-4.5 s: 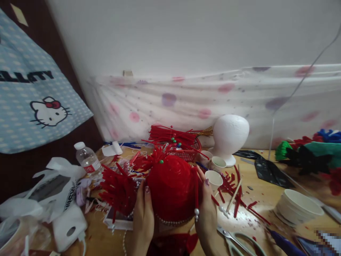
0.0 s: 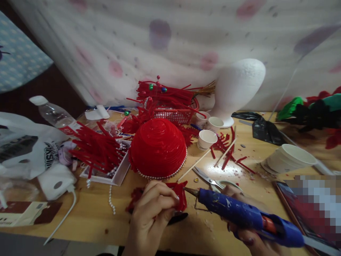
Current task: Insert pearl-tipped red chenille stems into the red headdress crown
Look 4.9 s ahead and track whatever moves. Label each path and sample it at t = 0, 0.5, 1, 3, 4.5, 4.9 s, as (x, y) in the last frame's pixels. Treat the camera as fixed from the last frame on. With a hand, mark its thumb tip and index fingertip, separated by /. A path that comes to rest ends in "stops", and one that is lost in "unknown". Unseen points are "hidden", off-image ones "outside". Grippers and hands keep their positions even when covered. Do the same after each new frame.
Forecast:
bunch of pearl-tipped red chenille stems: (178, 194) (176, 195) (177, 196) (184, 228) (195, 139) (208, 166)
blue hot glue gun: (242, 213) (240, 216) (242, 217) (277, 206) stops
left hand: (175, 206)/(179, 213) (174, 207)/(178, 215) (174, 209)/(176, 218) (184, 195)/(186, 201) (132, 161)/(130, 151) (127, 163)/(127, 152)
right hand: (244, 233)/(229, 228) (241, 234)/(226, 232) (242, 239)/(232, 238) (196, 232)/(187, 248) (200, 134)/(195, 134) (218, 158)/(208, 155)

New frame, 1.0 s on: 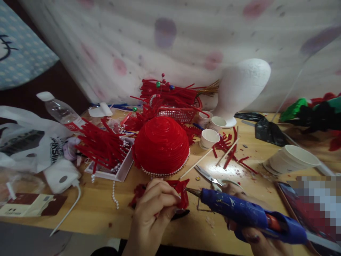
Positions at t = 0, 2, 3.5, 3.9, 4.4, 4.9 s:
red pearl-trimmed headdress: (161, 145) (161, 145) (162, 139) (164, 147) (164, 156) (169, 138)
bunch of pearl-tipped red chenille stems: (181, 192) (189, 222) (199, 138) (212, 164) (201, 169) (206, 153)
blue hot glue gun: (245, 213) (275, 199) stops
left hand: (178, 204)/(180, 212) (189, 190)/(191, 197) (135, 157)/(134, 148) (131, 160)/(131, 149) (136, 161)/(136, 147) (139, 148)/(142, 134)
right hand: (246, 233)/(235, 233) (201, 225)/(193, 239) (204, 132)/(199, 132) (222, 156)/(212, 153) (212, 162)/(205, 160) (213, 149)/(206, 147)

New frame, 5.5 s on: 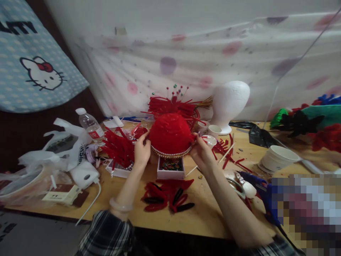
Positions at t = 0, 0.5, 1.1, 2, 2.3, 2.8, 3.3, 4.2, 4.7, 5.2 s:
red pearl-trimmed headdress: (171, 134) (172, 152) (172, 154) (179, 152) stops
bunch of pearl-tipped red chenille stems: (197, 139) (201, 161) (199, 163) (185, 107) (180, 106) (178, 112) (175, 115) stops
left hand: (149, 140)/(152, 130) (148, 158)/(150, 148) (148, 160)/(150, 152) (160, 130)/(161, 128) (173, 120)/(174, 113) (172, 117)/(175, 115) (171, 117)/(173, 115) (174, 139)/(174, 129) stops
right hand: (197, 131)/(195, 134) (203, 155)/(198, 155) (202, 156)/(198, 158) (181, 112)/(181, 118) (178, 110)/(179, 115) (175, 115)/(173, 118) (174, 118)/(170, 120) (177, 122)/(172, 121) (178, 123)/(177, 121) (177, 122)/(176, 124)

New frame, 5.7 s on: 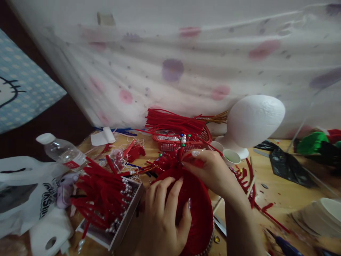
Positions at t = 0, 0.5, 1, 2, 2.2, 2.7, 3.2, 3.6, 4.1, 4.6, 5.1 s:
bunch of pearl-tipped red chenille stems: (184, 154) (187, 154) (187, 154) (191, 156) (189, 161) (185, 156) (186, 155) (185, 154) (187, 157) stops
left hand: (180, 202)/(182, 181) (179, 201)/(184, 181) (180, 202)/(184, 181) (180, 200)/(183, 180) (180, 201)/(183, 181) (185, 198)/(180, 173) (175, 179)/(183, 176) (177, 177)/(182, 179) (181, 182)/(183, 177) (181, 184)/(182, 180) (182, 194)/(184, 181)
right hand: (184, 163)/(181, 166) (187, 162)/(183, 166) (187, 161)/(183, 165) (190, 160)/(187, 161) (190, 163)/(185, 162) (184, 161)/(182, 164) (187, 158)/(184, 163) (187, 156)/(184, 162) (188, 158)/(192, 166) (191, 159)/(190, 167) (191, 160)/(187, 166)

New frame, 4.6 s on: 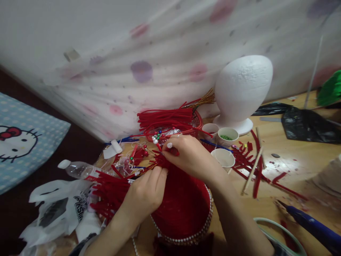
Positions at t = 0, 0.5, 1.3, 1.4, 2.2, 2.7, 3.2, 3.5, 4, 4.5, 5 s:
bunch of pearl-tipped red chenille stems: (165, 149) (166, 149) (165, 146) (165, 146) (167, 148) (165, 144) (166, 145) (162, 148) (160, 151) (161, 148) (158, 153)
left hand: (161, 175)/(166, 171) (164, 183)/(166, 172) (169, 181)/(162, 177) (171, 185)/(164, 177) (168, 185)/(163, 192) unknown
right hand: (168, 151)/(169, 158) (167, 152)/(165, 158) (164, 150)/(163, 153) (164, 150)/(164, 154) (165, 151)/(167, 156) (166, 153)/(169, 149) (173, 133)/(179, 145) (164, 144)/(164, 143) (163, 155)/(158, 148) (166, 152)/(160, 146) (161, 158)/(154, 156)

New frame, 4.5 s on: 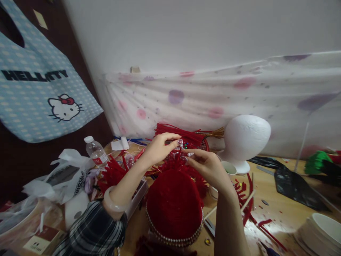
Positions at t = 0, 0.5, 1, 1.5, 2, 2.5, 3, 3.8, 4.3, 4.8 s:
left hand: (179, 142)/(183, 138) (178, 151)/(181, 150) (176, 185)/(173, 172) (176, 187)/(178, 175) (176, 186)/(177, 175) (175, 189)/(174, 176) (166, 183)/(162, 183) (165, 187)/(158, 189) (165, 187)/(160, 182) (166, 185)/(163, 182)
right hand: (185, 158)/(180, 153) (181, 161)/(175, 158) (184, 158)/(185, 165) (182, 160)/(180, 163) (182, 160)/(181, 163) (182, 160)/(179, 162) (180, 161)/(179, 163) (182, 159)/(182, 165) (183, 159)/(184, 166) (181, 159)/(181, 163)

